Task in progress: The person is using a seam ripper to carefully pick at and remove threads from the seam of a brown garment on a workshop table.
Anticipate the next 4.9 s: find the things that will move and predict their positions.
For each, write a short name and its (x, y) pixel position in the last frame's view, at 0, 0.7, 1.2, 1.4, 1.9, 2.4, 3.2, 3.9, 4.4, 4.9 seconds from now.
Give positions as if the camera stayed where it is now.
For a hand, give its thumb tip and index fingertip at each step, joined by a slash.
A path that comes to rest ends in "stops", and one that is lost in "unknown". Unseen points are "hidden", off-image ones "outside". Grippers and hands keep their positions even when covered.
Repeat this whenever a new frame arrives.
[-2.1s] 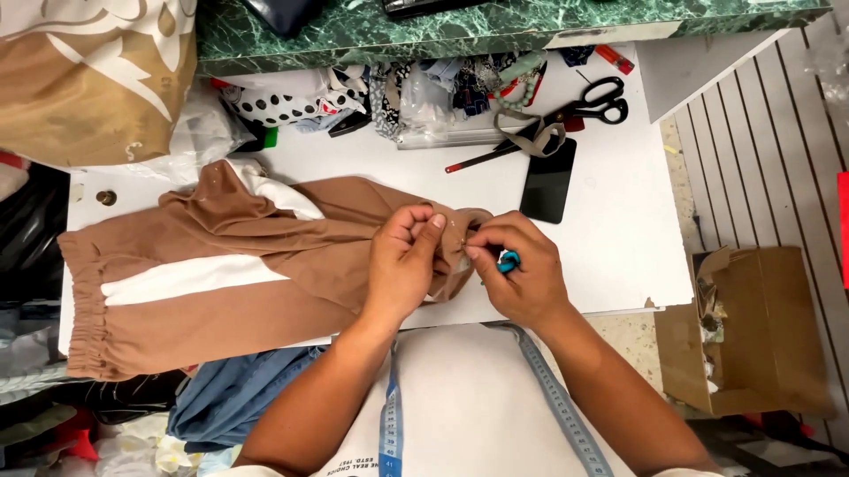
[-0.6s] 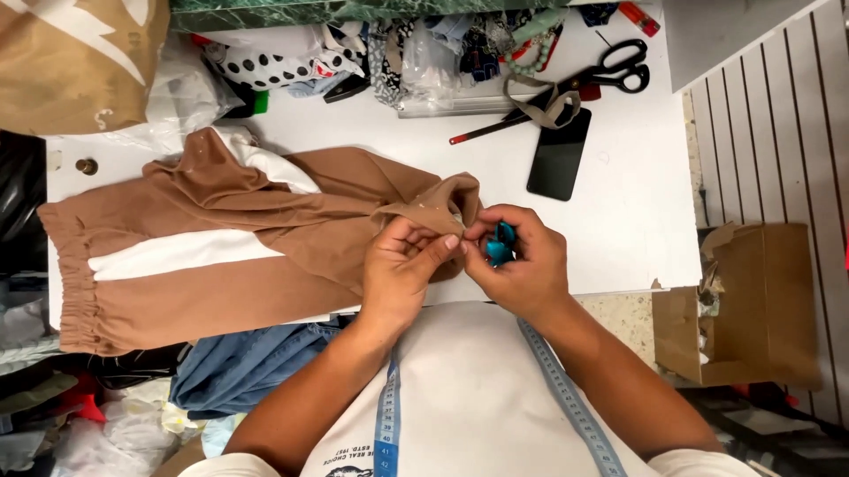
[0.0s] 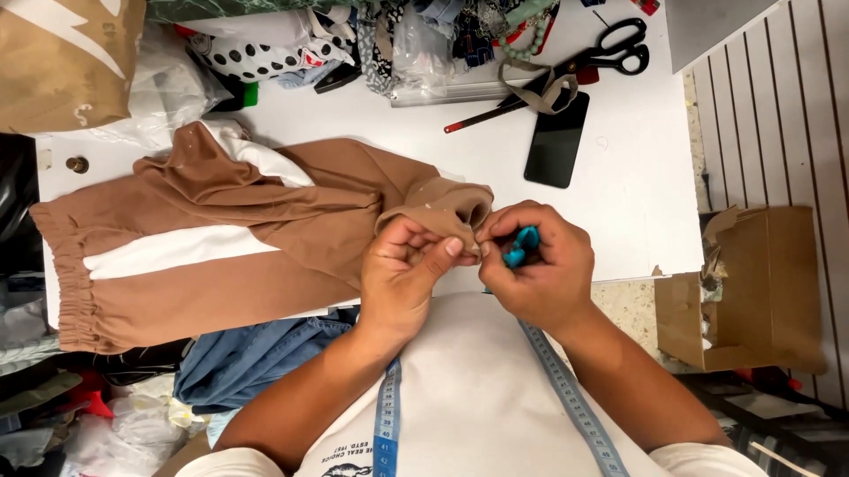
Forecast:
teal thread snips: (521, 246) (513, 278) (506, 271) (511, 274) (527, 282) (539, 222) (516, 246) (570, 250) (523, 291) (545, 207)
left hand: (462, 240)/(453, 235) (465, 252)/(454, 238) (459, 248)/(447, 231) (460, 249)/(448, 237) (469, 281)/(453, 264) (458, 259)/(447, 253) (454, 229)/(443, 228) (368, 209)/(377, 216) (398, 223)/(403, 226) (383, 245)/(394, 244)
right hand: (483, 239)/(493, 238) (494, 273)/(489, 268) (490, 263)/(485, 260) (488, 269)/(496, 263) (496, 266)/(505, 276) (514, 219)/(519, 230) (470, 257)/(485, 234) (550, 258)/(537, 230) (510, 310)/(489, 283) (536, 220)/(540, 170)

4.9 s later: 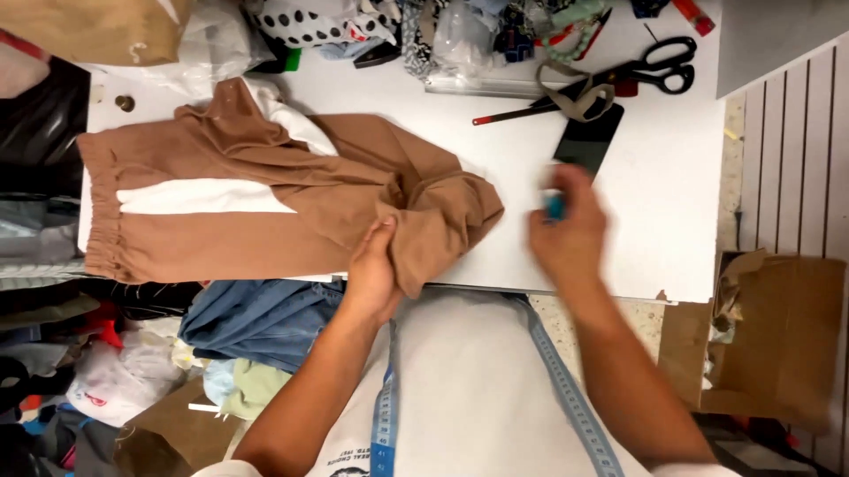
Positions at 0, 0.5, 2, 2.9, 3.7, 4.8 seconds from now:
brown trousers with white stripes: (285, 196) (307, 194) (297, 196) (310, 179) (309, 180) (298, 180)
teal thread snips: (553, 205) (508, 250) (543, 287) (513, 249) (509, 235) (486, 238)
left hand: (390, 219)/(402, 219) (364, 232)/(374, 233) (476, 236)/(474, 215) (476, 230)/(473, 228) (476, 232)/(461, 218) (445, 218)/(438, 219)
right hand: (543, 217)/(555, 168) (489, 280)/(471, 229) (538, 296)/(514, 270) (510, 242)/(501, 234) (504, 236)/(506, 219) (466, 235)/(475, 235)

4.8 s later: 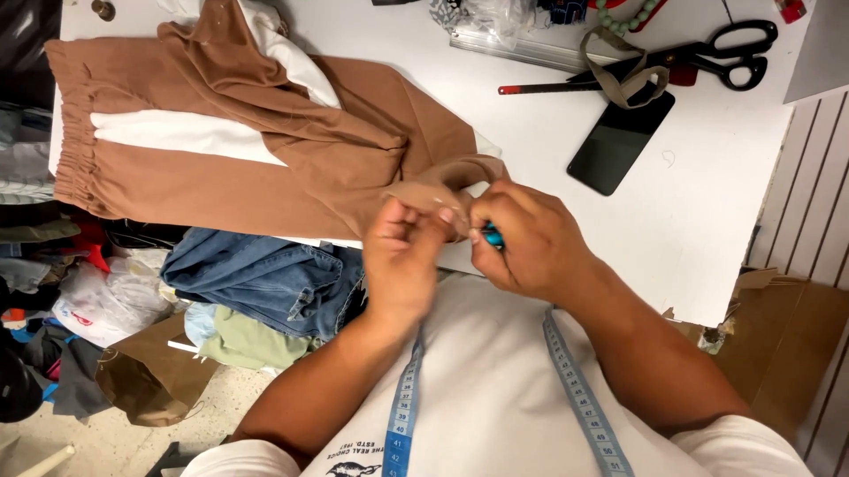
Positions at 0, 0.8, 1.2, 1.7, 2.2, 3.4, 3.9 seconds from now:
brown trousers with white stripes: (279, 136) (264, 141) (260, 138) (252, 136) (246, 143) (260, 136) (261, 134)
teal thread snips: (492, 236) (473, 212) (495, 217) (489, 230) (477, 235) (514, 228) (495, 231)
left hand: (449, 204)/(440, 204) (449, 239)/(424, 169) (434, 226)/(436, 211) (453, 229)/(445, 233) (444, 238)/(438, 251) (414, 229)/(430, 210) (401, 233)/(422, 233)
right hand: (469, 230)/(480, 230) (451, 203)/(456, 202) (465, 219)/(464, 208) (459, 216)/(463, 225) (443, 234)/(452, 245) (476, 223)/(476, 225) (452, 230)/(450, 215)

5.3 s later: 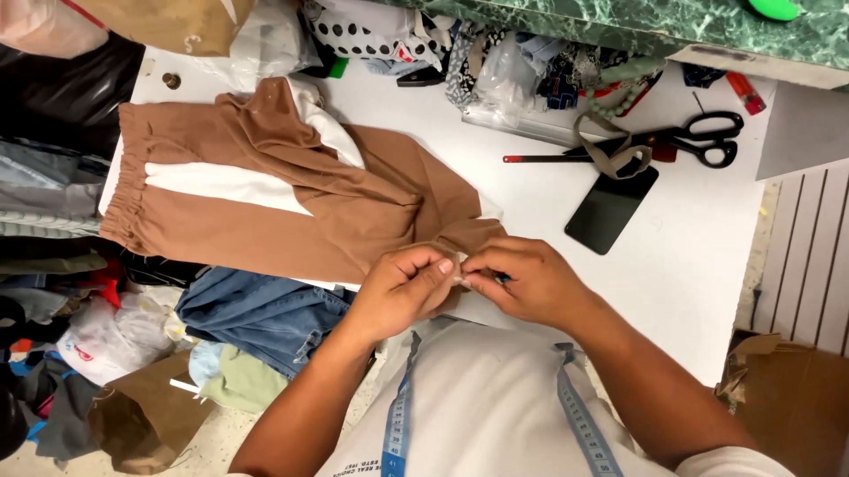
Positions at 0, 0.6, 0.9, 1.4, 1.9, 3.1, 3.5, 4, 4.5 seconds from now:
brown trousers with white stripes: (308, 188) (303, 194) (304, 197) (300, 193) (293, 197) (318, 206) stops
teal thread snips: (503, 278) (503, 278) (503, 278) (504, 279) (512, 386) (506, 302) (504, 304) (510, 294) (530, 320)
left hand: (453, 260)/(454, 282) (447, 266)/(449, 289) (411, 259)/(418, 262) (446, 276)/(467, 269) (446, 259)/(469, 238) (451, 273)/(487, 297) (445, 277)/(486, 291) (454, 279)/(490, 240) (481, 293)/(499, 322)
right hand: (467, 276)/(459, 272) (442, 299)/(443, 305) (524, 199)/(527, 190) (471, 284)/(467, 289) (505, 397)/(477, 316) (496, 300)/(496, 284) (493, 302)/(494, 285) (491, 294)/(503, 267) (556, 289)/(528, 315)

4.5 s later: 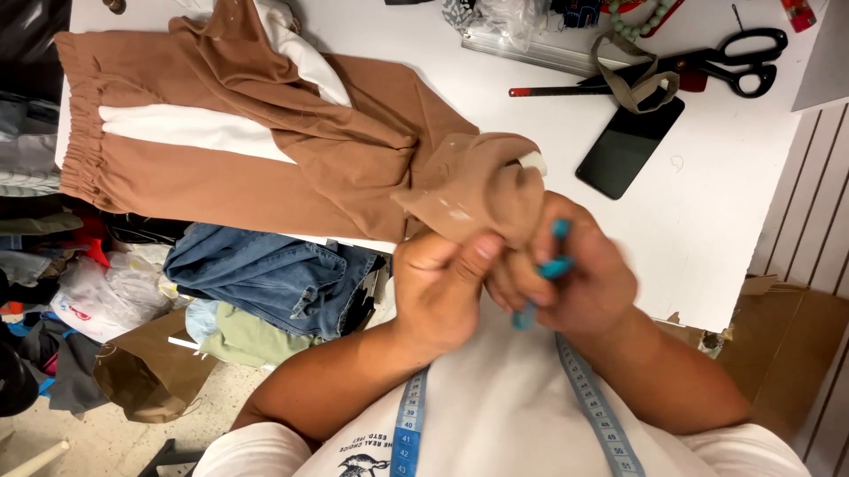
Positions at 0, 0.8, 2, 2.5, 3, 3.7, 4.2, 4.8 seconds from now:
brown trousers with white stripes: (289, 136) (290, 135) (296, 135) (300, 133) (300, 131) (302, 131) (309, 130) (313, 134)
teal thread snips: (548, 269) (513, 244) (537, 225) (565, 237) (529, 251) (508, 255) (520, 257) (522, 261)
left hand: (490, 240)/(510, 272) (474, 222)/(483, 216) (490, 222)/(491, 228) (492, 239)/(488, 234) (437, 203)/(441, 189) (455, 227)/(445, 219) (474, 226)/(431, 232) (476, 235)/(429, 247)
right hand: (582, 233)/(546, 263) (506, 237)/(504, 233) (527, 209)/(522, 218) (514, 225)/(525, 231) (479, 278)/(488, 249) (497, 251)/(494, 240) (506, 259)/(509, 245) (508, 265)/(509, 247)

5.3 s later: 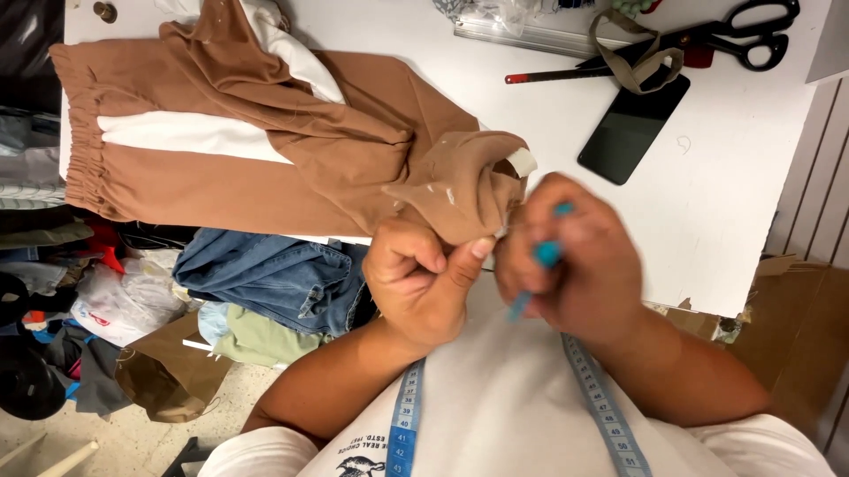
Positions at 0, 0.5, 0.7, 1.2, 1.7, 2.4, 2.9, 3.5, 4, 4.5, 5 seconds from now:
brown trousers with white stripes: (287, 136) (280, 136) (278, 136) (287, 140) (286, 146) (271, 146) (276, 142) (275, 145) (279, 144) stops
teal thread snips: (545, 254) (548, 226) (552, 215) (573, 206) (510, 188) (618, 158) (587, 160) (494, 253) (494, 252) (502, 245) (505, 248)
left hand: (478, 242)/(432, 265) (468, 229)/(427, 255) (451, 216)/(415, 242) (361, 170)/(341, 204) (457, 232)/(457, 144) (351, 239)/(361, 254) (458, 220)/(464, 235) (435, 228)/(444, 248) (437, 227)/(450, 243) (455, 220)/(453, 239) (460, 218)/(461, 236)
right hand: (559, 221)/(540, 240) (498, 205)/(509, 208) (517, 199)/(527, 208) (563, 211)/(567, 197) (464, 180)/(476, 141) (580, 128)/(616, 131) (535, 151)/(574, 134) (481, 257)/(477, 243) (480, 259)/(476, 242) (471, 247)/(476, 236) (471, 251)/(482, 245)

